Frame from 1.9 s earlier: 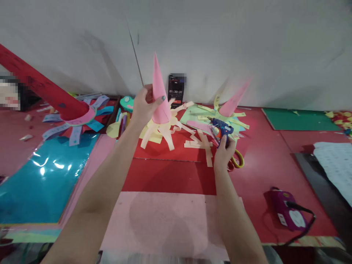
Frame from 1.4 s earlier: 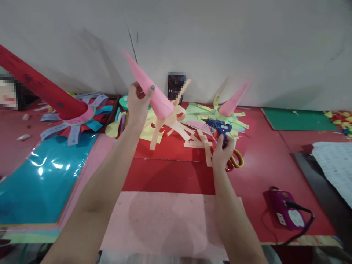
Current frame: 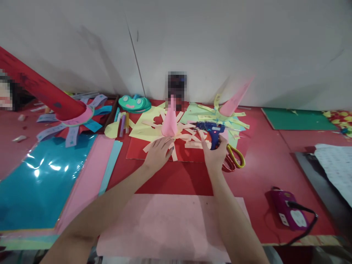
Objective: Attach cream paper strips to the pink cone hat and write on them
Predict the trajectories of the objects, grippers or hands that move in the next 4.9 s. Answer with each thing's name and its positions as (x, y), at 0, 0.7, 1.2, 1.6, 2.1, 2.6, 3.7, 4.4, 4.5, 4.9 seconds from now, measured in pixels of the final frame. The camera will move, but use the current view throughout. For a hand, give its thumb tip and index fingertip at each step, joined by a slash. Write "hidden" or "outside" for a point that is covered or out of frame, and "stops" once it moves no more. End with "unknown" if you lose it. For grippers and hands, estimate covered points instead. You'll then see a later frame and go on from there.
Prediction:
blue hot glue gun: (212, 131) (193, 137) (191, 137) (189, 136) (189, 136) (190, 137) (234, 132) (222, 138) stops
right hand: (203, 139)/(217, 134) (192, 146)/(198, 139) (193, 147)/(197, 138) (193, 147)/(195, 137) (193, 146)/(195, 137) (195, 147)/(196, 138) (227, 138)/(236, 139) (183, 148)/(182, 148) (178, 150)/(178, 150) (176, 151)/(177, 154)

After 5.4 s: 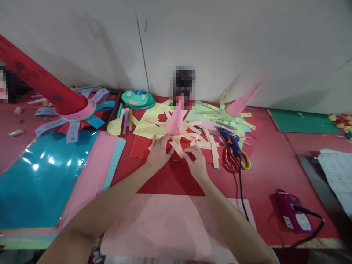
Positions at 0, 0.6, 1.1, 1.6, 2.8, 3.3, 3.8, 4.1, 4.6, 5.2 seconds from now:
left hand: (171, 147)/(172, 138) (171, 147)/(172, 138) (177, 149)/(174, 139) (174, 150)/(174, 139) (174, 152)/(177, 139) (174, 152)/(177, 140) (177, 152)/(177, 140) stops
right hand: (183, 151)/(183, 154) (183, 149)/(186, 151) (184, 149)/(184, 149) (179, 152)/(177, 141) (176, 152)/(177, 143) (176, 152)/(176, 144) (179, 150)/(177, 142) (179, 150)/(177, 144) stops

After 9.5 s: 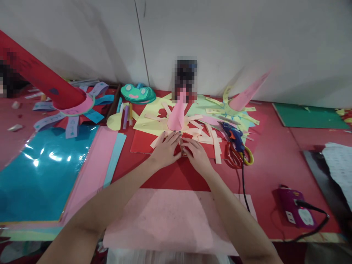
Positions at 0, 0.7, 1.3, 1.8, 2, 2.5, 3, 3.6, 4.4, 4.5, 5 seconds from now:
pink paper cone hat with cream strips: (178, 116) (178, 116) (178, 116) (178, 116) (178, 105) (170, 101) (171, 102) (177, 117) stops
long cream paper strip: hidden hidden hidden hidden hidden (207, 123) (206, 135) (190, 167) (188, 163) stops
left hand: (182, 151)/(182, 137) (183, 152)/(182, 136) (182, 150)/(183, 136) (183, 143)/(183, 132) (187, 111)/(171, 94) (177, 107)/(170, 92) (178, 108)/(172, 90) (180, 120)/(176, 103) (171, 138)/(174, 133) (171, 139)/(174, 134) (170, 141)/(175, 136)
right hand: (185, 148)/(180, 147) (185, 151)/(179, 148) (199, 137)/(192, 140) (201, 135)/(195, 143) (206, 134)/(200, 142) (208, 132)/(202, 127) unknown

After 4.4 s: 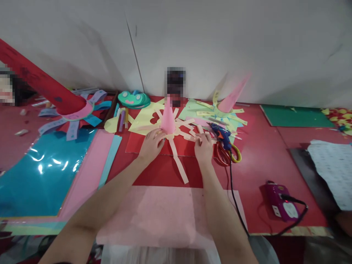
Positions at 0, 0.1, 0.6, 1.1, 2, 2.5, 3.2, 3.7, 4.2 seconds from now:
blue hot glue gun: (222, 134) (222, 134) (222, 134) (222, 134) (222, 134) (222, 134) (210, 129) (193, 134) (191, 134)
left hand: (163, 139)/(166, 135) (163, 140)/(167, 136) (163, 142)/(167, 138) (162, 142)/(167, 137) (162, 142)/(167, 137) (163, 142)/(167, 137) (163, 143)/(169, 141) (167, 144)/(170, 143) (167, 144)/(170, 144)
right hand: (199, 138)/(194, 135) (197, 138)/(194, 135) (186, 138)/(188, 138) (186, 138)/(189, 132) (190, 135)/(191, 132) (233, 134)/(232, 137) (211, 135)/(216, 132) (190, 143)/(198, 136) (191, 142)/(197, 135)

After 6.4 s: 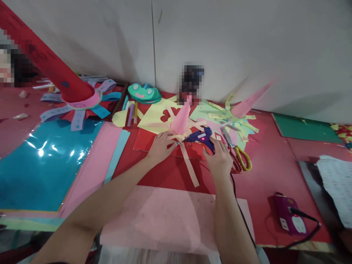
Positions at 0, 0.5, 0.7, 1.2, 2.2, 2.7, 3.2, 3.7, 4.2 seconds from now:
blue hot glue gun: (202, 137) (202, 137) (202, 136) (206, 136) (232, 138) (237, 141) stops
long cream paper strip: (189, 165) (189, 165) (189, 165) (189, 165) (189, 165) (189, 167) (191, 161) (185, 150) (185, 150)
left hand: (176, 143)/(178, 145) (175, 142)/(178, 144) (175, 142)/(177, 144) (175, 142)/(177, 144) (176, 143)/(178, 143) (184, 167)/(194, 164) (187, 158)/(190, 153) (183, 148)/(177, 134) (183, 149)/(180, 137)
right hand: (207, 147)/(208, 137) (205, 146)/(209, 137) (205, 145)/(209, 137) (207, 143)/(213, 136) (233, 141)/(235, 139) (205, 140)/(202, 139) (203, 141)/(201, 139) (199, 142)/(195, 141) (188, 145)/(185, 140)

